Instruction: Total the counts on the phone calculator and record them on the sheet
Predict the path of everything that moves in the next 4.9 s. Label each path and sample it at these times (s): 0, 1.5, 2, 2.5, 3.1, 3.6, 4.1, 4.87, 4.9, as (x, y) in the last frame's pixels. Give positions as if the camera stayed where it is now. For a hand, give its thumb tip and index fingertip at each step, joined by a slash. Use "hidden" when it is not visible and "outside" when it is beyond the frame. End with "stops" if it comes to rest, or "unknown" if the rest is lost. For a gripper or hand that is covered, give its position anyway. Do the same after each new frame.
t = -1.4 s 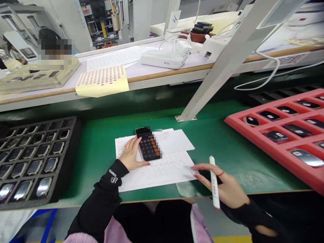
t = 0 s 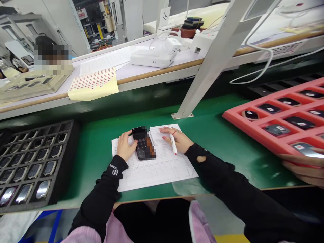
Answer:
white pen with red end: (173, 142) (158, 132) (162, 129) (161, 128) (161, 128) (166, 125) (162, 139) (177, 141) (177, 141)
small white paper notepad: (165, 134) (165, 134) (165, 134) (165, 134) (165, 134) (165, 134) (165, 134) (170, 129) (170, 129)
left hand: (135, 141)/(132, 132) (130, 156)/(130, 147) (184, 202)/(181, 182) (205, 188)/(197, 173) (201, 189)/(198, 178) (207, 194)/(204, 181) (207, 198)/(206, 184) (158, 157)/(142, 139) (157, 156)/(142, 137)
right hand: (162, 138)/(160, 134) (146, 123)/(144, 122) (151, 120)/(151, 124) (151, 123)/(151, 125) (151, 123)/(151, 126) (154, 119)/(154, 123) (149, 140)/(151, 134) (169, 133)/(167, 130) (169, 132)/(167, 130)

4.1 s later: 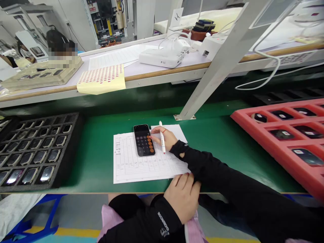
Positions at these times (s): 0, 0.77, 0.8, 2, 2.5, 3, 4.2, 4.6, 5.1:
black smartphone with calculator screen: (144, 140) (144, 138) (144, 139) (136, 136) (136, 136) (137, 136) (136, 140) stops
white pen with red end: (162, 137) (176, 140) (176, 141) (177, 154) (177, 157) (182, 155) (191, 151) (207, 184) (192, 160)
small white paper notepad: (174, 134) (169, 128) (169, 127) (169, 132) stops
left hand: (199, 194)/(200, 182) (157, 154)/(143, 135) (156, 153)/(143, 133) (140, 145)/(123, 134) (140, 145)/(123, 134) (140, 146)/(123, 134) (149, 156)/(133, 139) (131, 169)/(129, 158) (128, 180)/(133, 170)
right hand: (150, 137)/(152, 132) (169, 132)/(167, 129) (170, 132)/(168, 129) (155, 154)/(165, 158) (159, 155)/(169, 160) (164, 153)/(175, 158) (177, 134)/(173, 135) (181, 161)/(177, 162) (168, 143)/(165, 144)

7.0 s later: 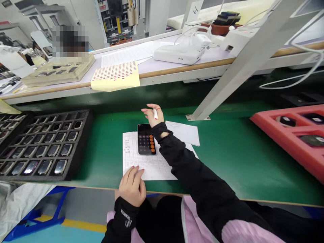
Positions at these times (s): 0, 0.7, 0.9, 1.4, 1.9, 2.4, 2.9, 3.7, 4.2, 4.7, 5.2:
white pen with red end: (155, 114) (155, 130) (154, 132) (156, 136) (162, 158) (164, 158) (172, 158) (167, 158) (165, 159) (154, 156) (171, 159)
right hand: (146, 111)/(148, 106) (148, 123)/(148, 120) (146, 124)/(146, 121) (147, 127)/(144, 126) (149, 149)/(144, 150) (150, 148)/(146, 149) (159, 147)/(155, 148) (154, 148)/(152, 149) (152, 150)/(151, 150) (144, 152)/(144, 149) (158, 148)/(154, 148)

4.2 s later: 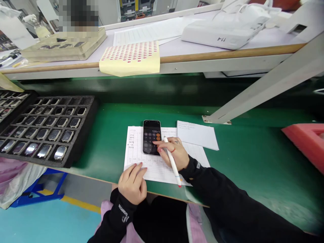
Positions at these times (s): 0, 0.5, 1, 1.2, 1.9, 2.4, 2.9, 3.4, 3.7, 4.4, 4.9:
white pen with red end: (172, 161) (160, 156) (180, 162) (181, 165) (177, 162) (171, 162) (175, 162) (184, 163) (181, 163) (166, 167) (172, 167)
left hand: (139, 177)/(147, 169) (140, 177)/(147, 169) (140, 177)/(147, 168) (140, 177)/(147, 169) (142, 176)/(149, 167) (142, 176)/(149, 167) (142, 176)/(149, 167) (142, 176)/(148, 167) (142, 176)/(149, 167) (149, 179)/(157, 170) (150, 180)/(157, 170)
right hand: (158, 148)/(158, 149) (149, 149)/(149, 146) (166, 147)/(161, 147) (165, 147)/(160, 150) (161, 147)/(157, 149) (156, 150)/(155, 151) (159, 148)/(157, 148) (168, 147)/(162, 147) (166, 147)/(160, 148) (152, 158)/(149, 154) (157, 156)/(154, 153)

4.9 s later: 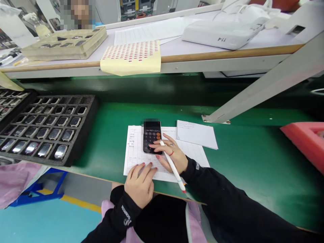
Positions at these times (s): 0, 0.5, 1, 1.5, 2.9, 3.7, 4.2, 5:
white pen with red end: (173, 166) (171, 168) (170, 158) (181, 162) (175, 164) (183, 163) (174, 163) (164, 157)
right hand: (157, 155)/(155, 152) (157, 157)/(154, 154) (159, 146)/(158, 144) (166, 147)/(162, 148) (162, 149)/(160, 150) (166, 148)/(161, 148) (159, 151)/(157, 149) (154, 150)/(154, 146)

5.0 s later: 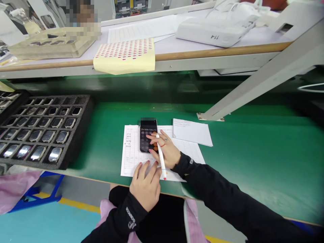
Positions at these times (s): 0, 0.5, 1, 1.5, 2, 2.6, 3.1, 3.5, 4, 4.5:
white pen with red end: (161, 156) (180, 162) (182, 159) (167, 161) (167, 159) (171, 157) (178, 162) (179, 159) (165, 160) (169, 158)
left hand: (158, 180)/(162, 169) (158, 180)/(163, 168) (158, 180)/(163, 168) (164, 182)/(167, 169) (164, 182)/(167, 169) (165, 182)/(168, 169) (165, 182)/(168, 168) (169, 183)/(174, 169) stops
right hand: (151, 150)/(151, 145) (164, 146)/(160, 146) (164, 143)/(159, 144) (152, 153)/(152, 150) (155, 148)/(155, 146) (158, 146)/(159, 145) (163, 145)/(157, 146) (163, 142)/(159, 143) (152, 150)/(152, 148) (157, 145)/(157, 145)

